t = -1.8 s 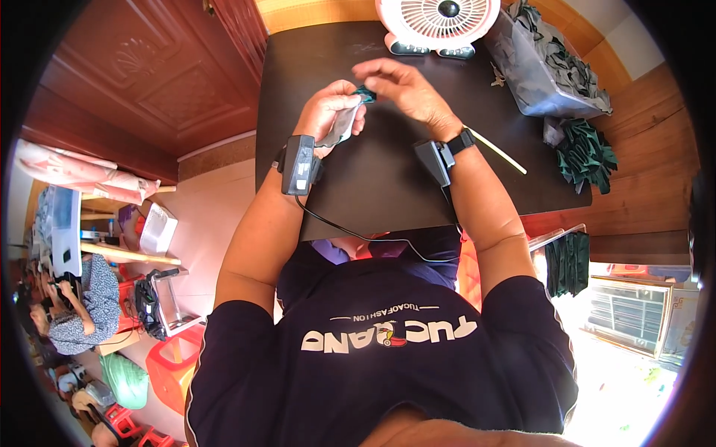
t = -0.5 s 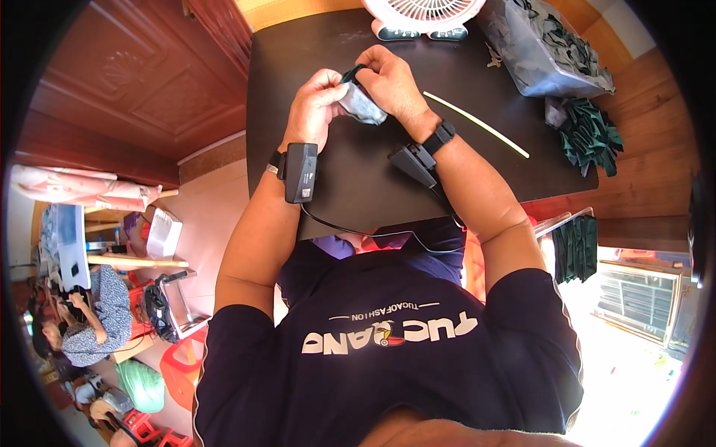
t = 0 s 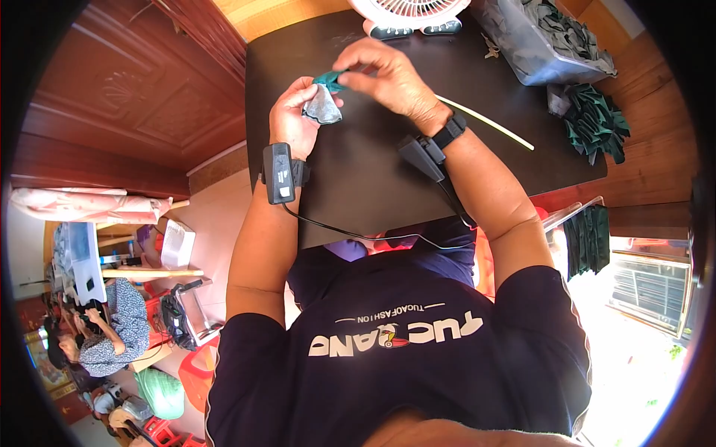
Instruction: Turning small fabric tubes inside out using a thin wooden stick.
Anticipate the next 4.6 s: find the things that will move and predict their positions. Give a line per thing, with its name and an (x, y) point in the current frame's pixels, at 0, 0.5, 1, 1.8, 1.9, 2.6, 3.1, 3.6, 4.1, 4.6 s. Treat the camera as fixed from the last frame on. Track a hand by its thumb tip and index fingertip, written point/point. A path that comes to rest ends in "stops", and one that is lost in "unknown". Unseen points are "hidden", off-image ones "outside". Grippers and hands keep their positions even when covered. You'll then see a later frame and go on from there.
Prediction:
small green fabric tube with grey lining: (324, 97) (341, 96) (320, 107) (343, 92) (341, 93) (337, 88) (324, 95) (335, 87) (326, 94) (332, 87)
left hand: (313, 87)/(321, 83) (323, 85)/(324, 88) (311, 91)/(315, 92) (331, 91)/(333, 86) (327, 91)/(327, 86) (326, 90)/(322, 80) (316, 89)/(316, 87) (327, 86)/(328, 84) (319, 87)/(324, 85) (316, 84)/(321, 76)
right hand: (347, 72)/(345, 67) (340, 74)/(342, 77) (327, 104)/(326, 97) (340, 84)/(339, 82) (337, 86)/(333, 84) (339, 83)/(337, 76) (328, 94)/(325, 89) (336, 84)/(340, 79) (335, 89)/(334, 85) (336, 84)/(338, 80)

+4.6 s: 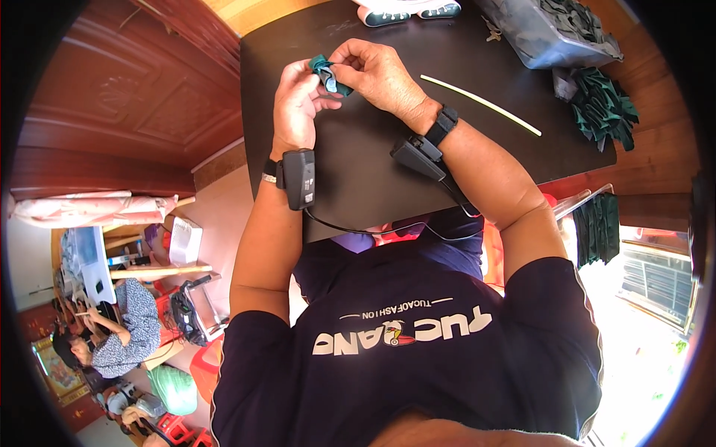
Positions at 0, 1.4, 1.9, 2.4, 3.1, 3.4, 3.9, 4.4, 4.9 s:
small green fabric tube with grey lining: (328, 76) (324, 89) (328, 88) (321, 74) (341, 83) (327, 60) (329, 86) (312, 68) (334, 71)
thin wooden stick: (483, 102) (483, 102) (483, 102) (483, 102) (483, 102) (483, 102) (483, 102) (478, 97) (390, 103)
left hand: (311, 74)/(316, 66) (316, 81)/(318, 76) (317, 79)/(323, 65) (313, 84)/(316, 67) (339, 92)/(338, 66) (319, 77)/(308, 65) (327, 91)/(337, 72) (311, 77)/(315, 60) (325, 72)/(339, 63)
right hand: (332, 73)/(334, 69) (326, 87)/(327, 85) (330, 76)/(334, 69) (349, 49)/(352, 50) (344, 67)/(351, 54) (339, 62)/(349, 53) (334, 74)/(333, 59) (486, 103)/(491, 95) (417, 108)/(421, 105)

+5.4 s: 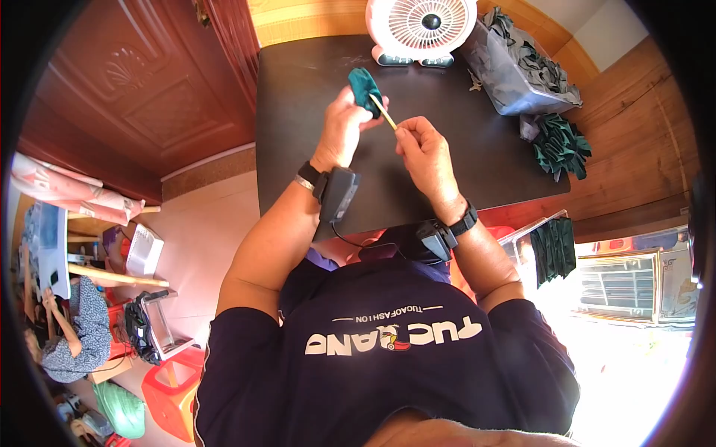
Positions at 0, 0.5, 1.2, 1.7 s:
small green fabric tube with grey lining: (366, 91) (340, 76) (358, 77) (374, 97)
thin wooden stick: (389, 120) (369, 120) (379, 125) (395, 130)
left hand: (368, 109)/(376, 89) (340, 86)/(352, 74) (351, 90)/(368, 85) (346, 88)/(360, 74)
right hand: (398, 130)/(397, 133) (388, 140)/(385, 144) (390, 143)/(387, 144) (402, 132)/(392, 138)

